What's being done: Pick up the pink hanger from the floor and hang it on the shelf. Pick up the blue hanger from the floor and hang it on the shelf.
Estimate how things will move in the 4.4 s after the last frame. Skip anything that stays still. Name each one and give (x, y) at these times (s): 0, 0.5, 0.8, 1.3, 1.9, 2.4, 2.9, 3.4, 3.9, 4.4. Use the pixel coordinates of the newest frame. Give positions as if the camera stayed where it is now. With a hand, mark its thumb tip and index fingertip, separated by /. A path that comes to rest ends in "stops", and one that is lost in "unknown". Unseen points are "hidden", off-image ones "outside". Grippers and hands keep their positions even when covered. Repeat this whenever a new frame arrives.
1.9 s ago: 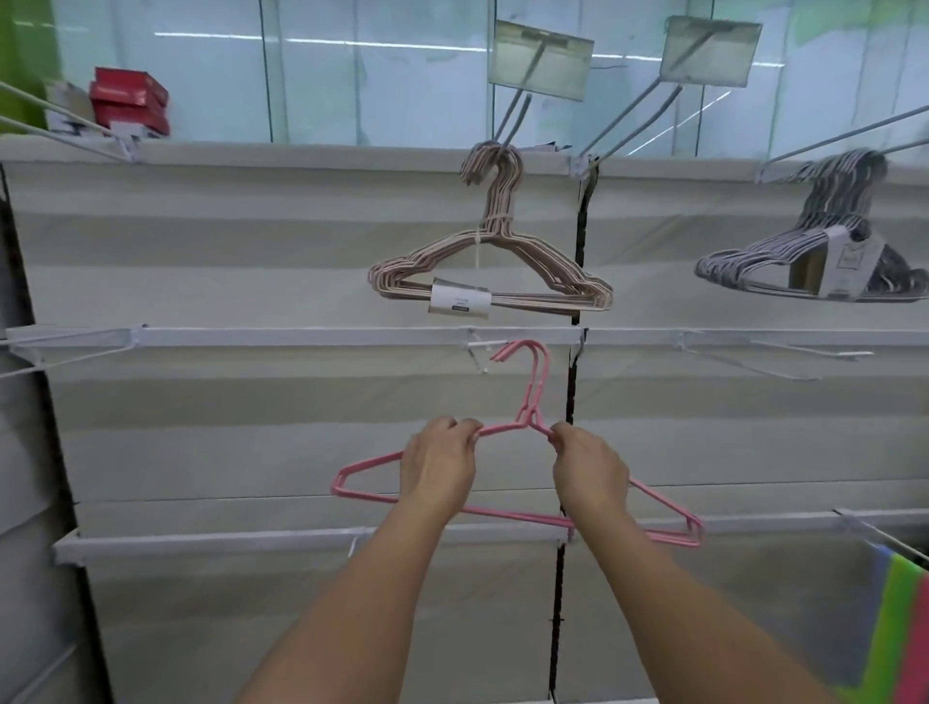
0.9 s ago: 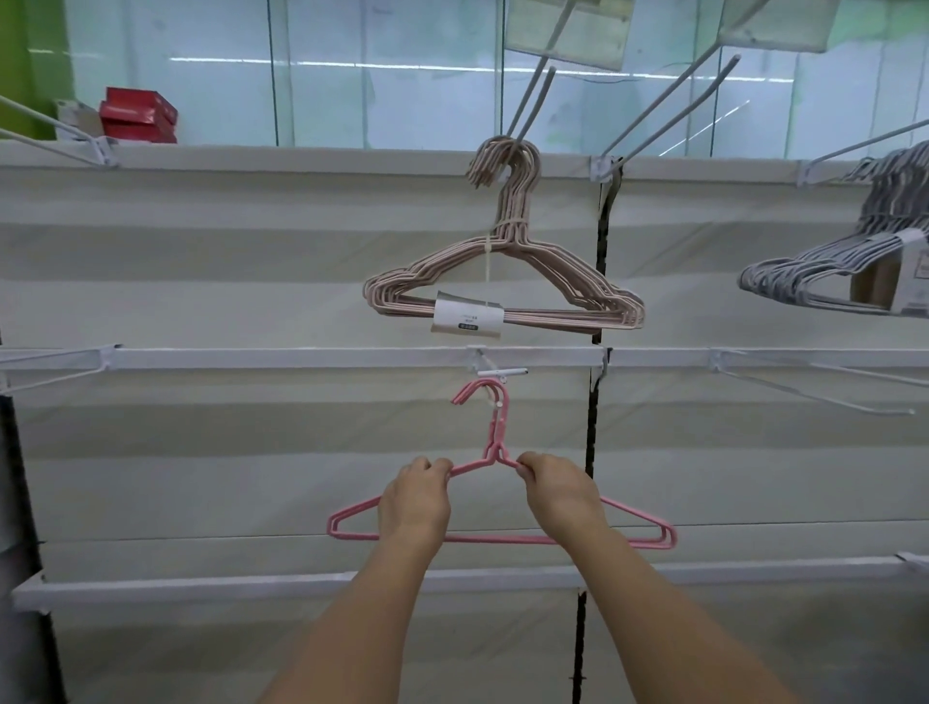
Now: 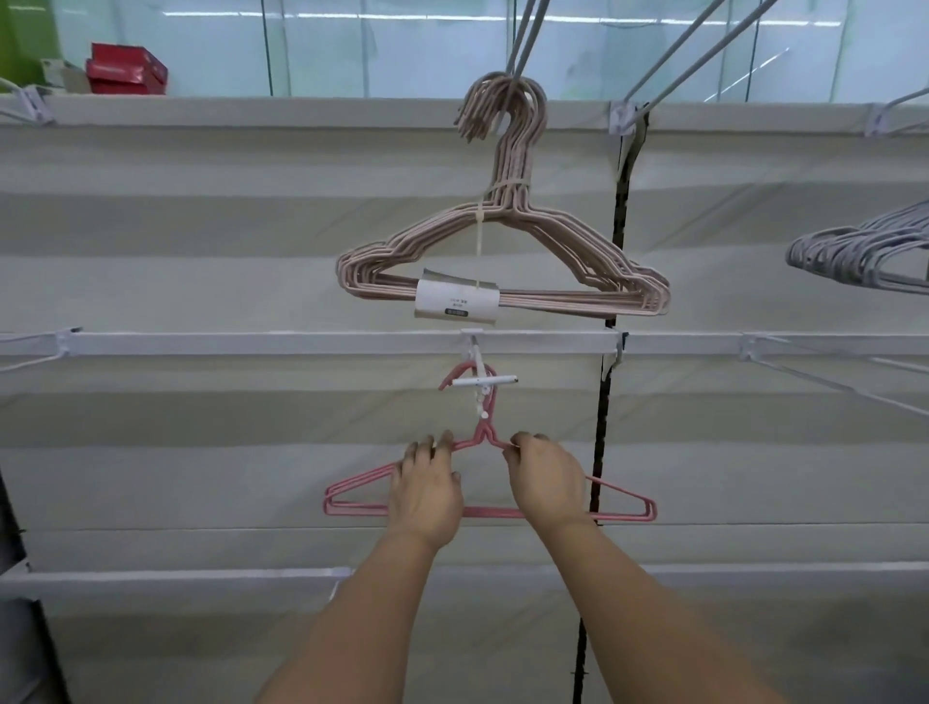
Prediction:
pink wire hangers: (486, 476) (471, 481) (464, 481) (464, 481) hidden hidden hidden hidden hidden hidden
left hand: (452, 466)/(443, 423) (460, 514)/(446, 458) (493, 587)/(474, 527) outside outside unknown
right hand: (509, 441)/(515, 447) (562, 512)/(577, 485) (602, 599)/(622, 569) outside unknown

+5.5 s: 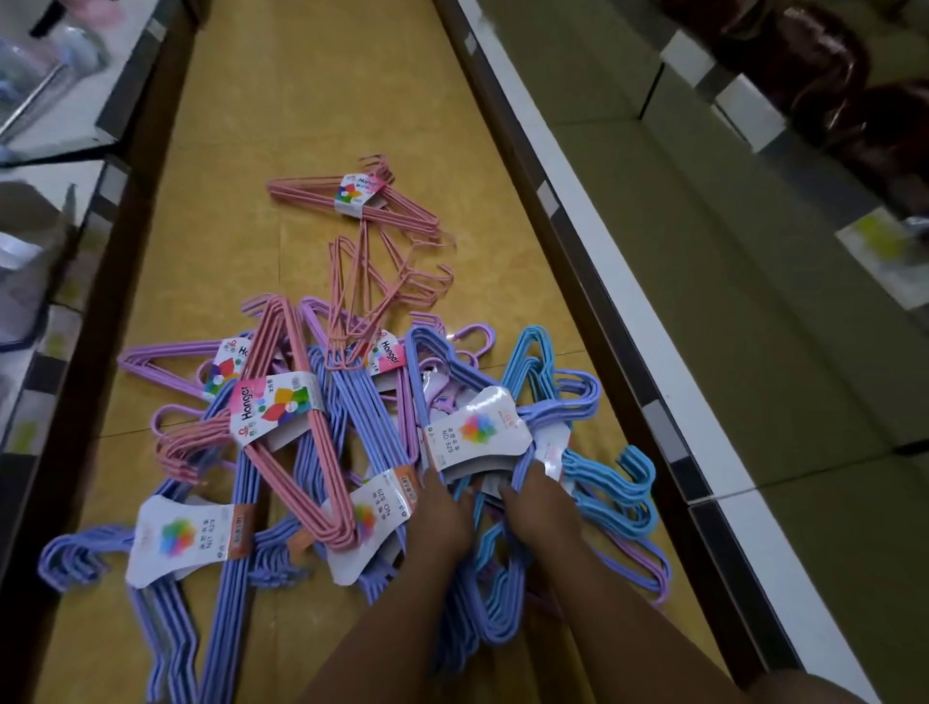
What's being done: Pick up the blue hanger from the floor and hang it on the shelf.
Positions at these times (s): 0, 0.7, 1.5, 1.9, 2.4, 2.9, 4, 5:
blue hanger pack with white label: (476, 431) (484, 404) (411, 186) hidden hidden hidden hidden hidden
left hand: (471, 486)/(442, 459) (446, 465)/(448, 481) (88, 44)/outside unknown
right hand: (502, 478)/(529, 468) (504, 454)/(508, 452) (649, 3)/(638, 45) unknown

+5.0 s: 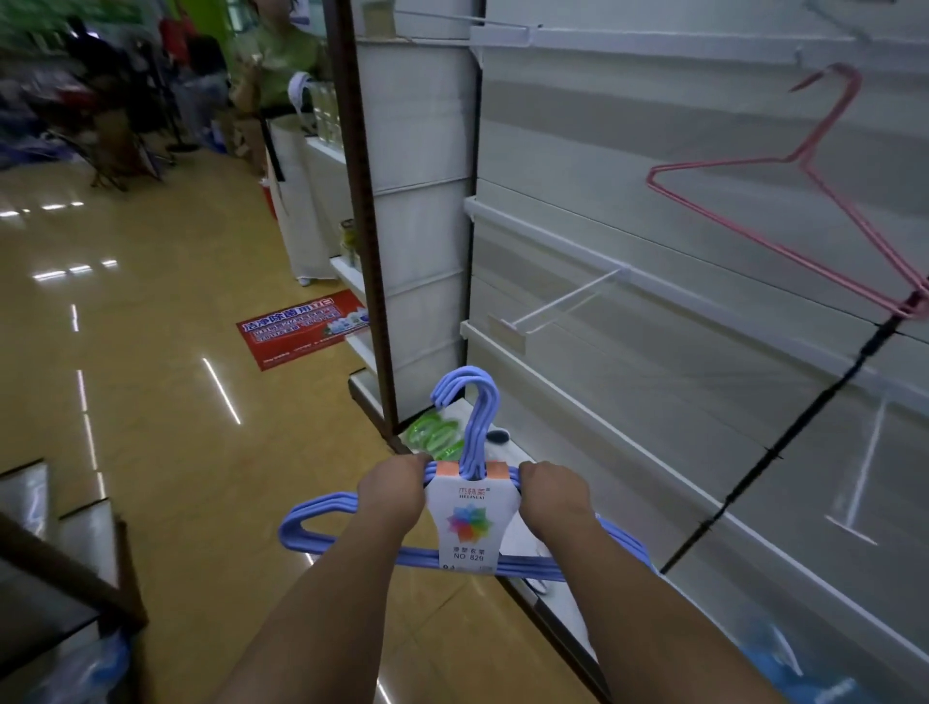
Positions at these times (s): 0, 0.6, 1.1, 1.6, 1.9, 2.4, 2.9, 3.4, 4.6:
blue hanger pack with white label: (469, 523) (394, 425) (395, 374) (418, 335) (440, 308) (480, 258) (513, 205) (500, 195) (527, 200)
left hand: (416, 473)/(430, 454) (322, 364)/(339, 357) (327, 305)/(342, 303) (358, 262)/(371, 260) (374, 231)/(382, 232) (400, 169)/(420, 163) (421, 118)/(443, 94) (434, 60)/(443, 72) (473, 118)/(487, 110)
right hand: (537, 488)/(528, 475) (412, 381)/(414, 370) (396, 333)/(405, 321) (420, 278)/(426, 277) (428, 252)/(427, 250) (452, 198)/(461, 202) (483, 141)/(490, 143) (480, 145)/(485, 143) (486, 129)/(510, 134)

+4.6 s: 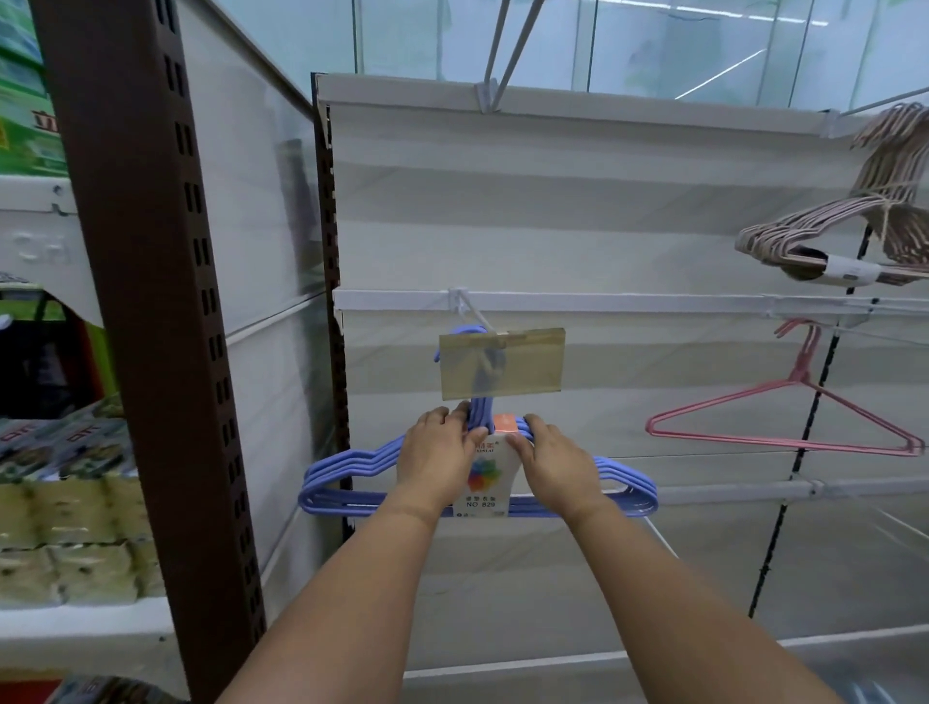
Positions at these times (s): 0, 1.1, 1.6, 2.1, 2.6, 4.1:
blue hanger pack with white label: (483, 472) (464, 456) (475, 456) (462, 437) (462, 437) hidden
left hand: (478, 420)/(463, 398) (462, 442)/(432, 433) (461, 426)/(444, 407) (534, 522)/(511, 492) outside outside
right hand: (512, 430)/(524, 420) (506, 412)/(508, 416) (503, 418)/(522, 415) (602, 545)/(625, 541) outside unknown

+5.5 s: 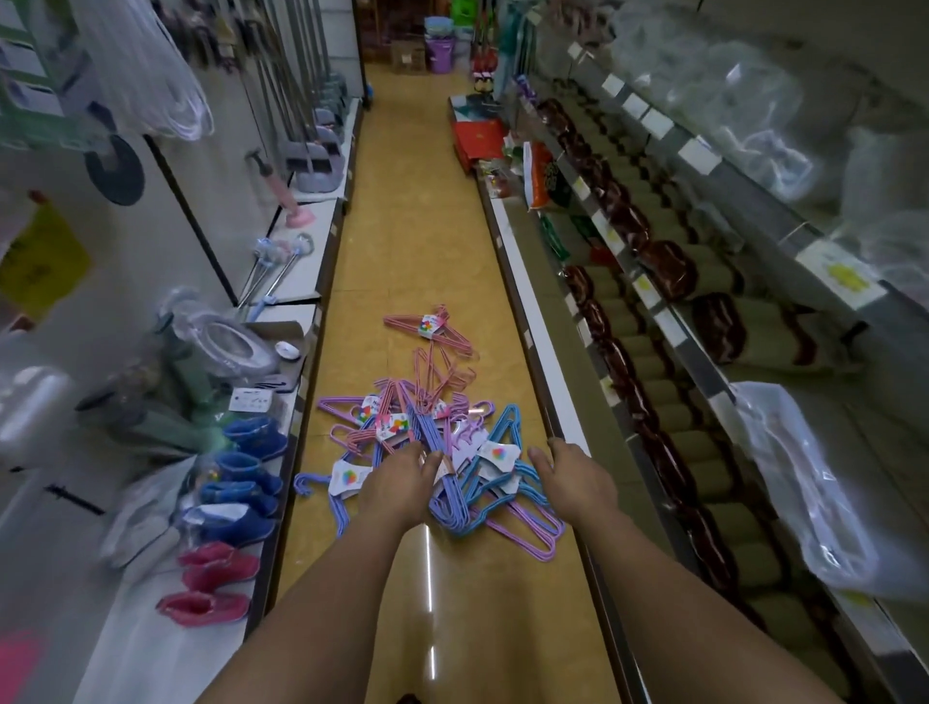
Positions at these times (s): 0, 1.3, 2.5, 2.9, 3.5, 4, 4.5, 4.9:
thick blue hanger pack with white label: (440, 467) (440, 467) (431, 469) (443, 467) (452, 412) (415, 347) (375, 343) (350, 383)
left hand: (436, 446)/(424, 444) (428, 468)/(425, 466) (432, 491)/(430, 500) unknown
right hand: (531, 441)/(547, 437) (452, 453)/(463, 454) (444, 474)/(452, 476) (454, 464)/(460, 468) (469, 423)/(473, 426) (469, 311)/(481, 295) (385, 272)/(385, 239) (351, 293)/(355, 298)

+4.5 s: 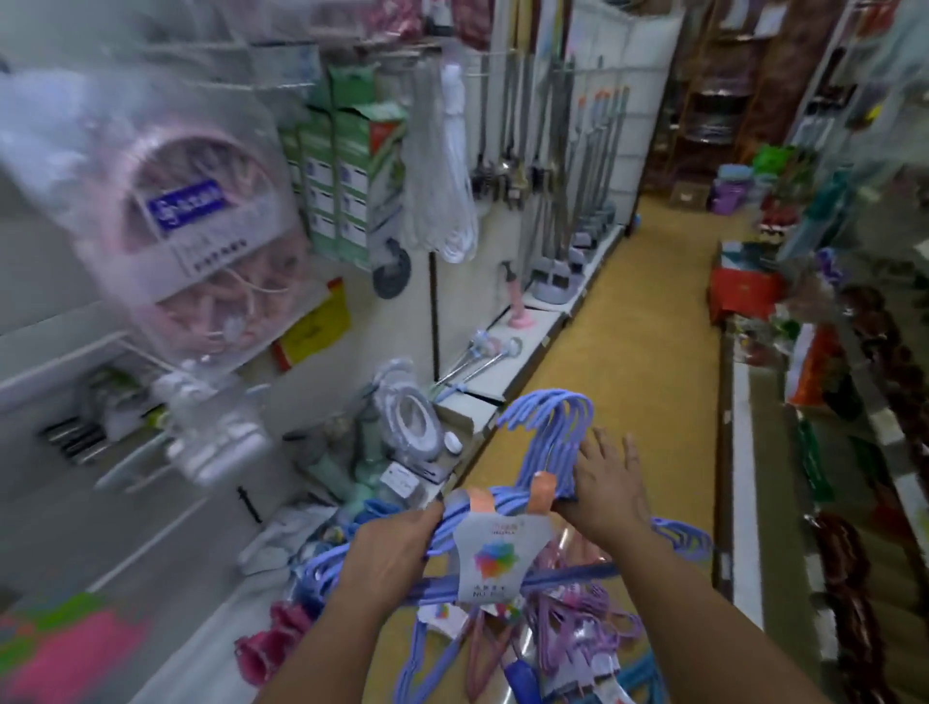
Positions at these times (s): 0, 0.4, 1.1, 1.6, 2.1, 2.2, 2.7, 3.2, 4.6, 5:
thick blue hanger pack with white label: (496, 557) (442, 615) outside hidden hidden hidden hidden hidden hidden hidden
left hand: (403, 615)/(422, 546) (405, 612)/(384, 572) outside unknown
right hand: (540, 488)/(559, 443) (484, 514)/(488, 517) outside unknown

